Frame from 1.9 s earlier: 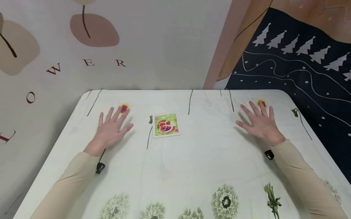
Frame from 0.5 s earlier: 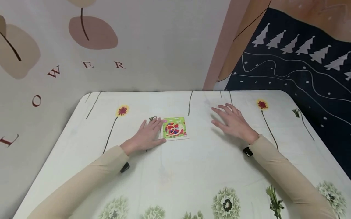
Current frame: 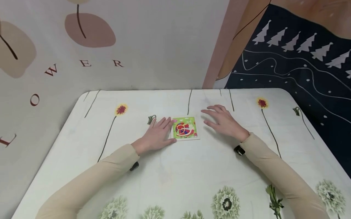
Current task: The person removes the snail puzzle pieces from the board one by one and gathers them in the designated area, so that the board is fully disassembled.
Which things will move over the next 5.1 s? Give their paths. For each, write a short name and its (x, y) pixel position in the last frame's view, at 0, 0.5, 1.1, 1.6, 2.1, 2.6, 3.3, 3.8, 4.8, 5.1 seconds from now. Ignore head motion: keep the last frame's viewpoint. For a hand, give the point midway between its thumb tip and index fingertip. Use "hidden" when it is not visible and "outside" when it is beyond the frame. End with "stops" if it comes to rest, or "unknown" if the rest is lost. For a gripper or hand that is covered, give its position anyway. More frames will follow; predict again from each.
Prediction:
right hand: (199, 117) (189, 119) (179, 122) (176, 121) (170, 121) (169, 121) (169, 120) (171, 119) (171, 118) (173, 116)

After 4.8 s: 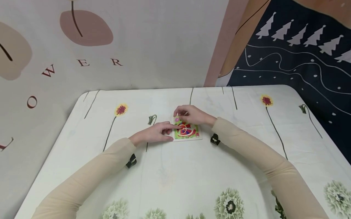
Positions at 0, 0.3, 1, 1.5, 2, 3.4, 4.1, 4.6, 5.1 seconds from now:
green puzzle piece with pink flower: (178, 119) (180, 118) (192, 116) (199, 115) (205, 114) (211, 114) stops
right hand: (171, 118) (174, 116) (186, 113) (194, 111) (200, 111) (206, 110) (206, 109) (205, 106) (197, 110)

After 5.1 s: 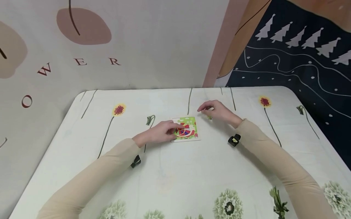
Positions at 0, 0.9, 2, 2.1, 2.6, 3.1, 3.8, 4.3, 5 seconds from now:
green puzzle edge piece with red tab: (184, 120) (184, 120) (183, 121) (183, 121) (184, 120) (184, 120) (184, 119) (190, 119) (198, 116)
right hand: (196, 111) (184, 118) (177, 120) (178, 121) (178, 121) (178, 119) (179, 116) (185, 116) (193, 113)

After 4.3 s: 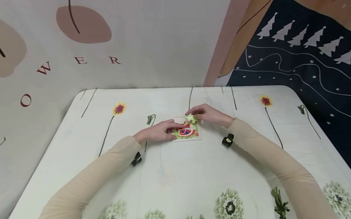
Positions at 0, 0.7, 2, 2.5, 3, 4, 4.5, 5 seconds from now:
green puzzle edge piece with red tab: (190, 118) (199, 116) (217, 114) stops
left hand: (176, 133) (176, 133) (176, 133) (176, 133) (176, 133) (176, 133) (180, 132) (183, 133)
right hand: (186, 116) (194, 113) (214, 111) (215, 110) (215, 110) (213, 109) (205, 112) (197, 115)

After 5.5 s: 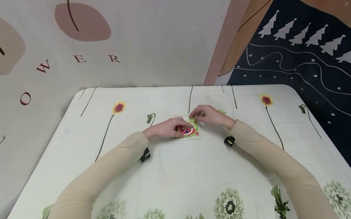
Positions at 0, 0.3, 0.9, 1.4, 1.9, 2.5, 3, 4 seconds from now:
green puzzle corner piece with white spots: (192, 120) (192, 120) (193, 120) (193, 120) (192, 119) (194, 119) (198, 119) (214, 117)
right hand: (188, 118) (186, 117) (186, 117) (186, 116) (186, 116) (188, 115) (193, 115) (209, 112)

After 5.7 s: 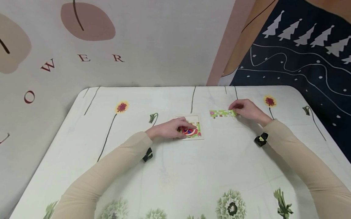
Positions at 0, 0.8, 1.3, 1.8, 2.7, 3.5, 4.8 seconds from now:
right hand: (227, 109) (227, 110) (225, 108) (216, 113) (197, 122) (195, 124) (197, 121)

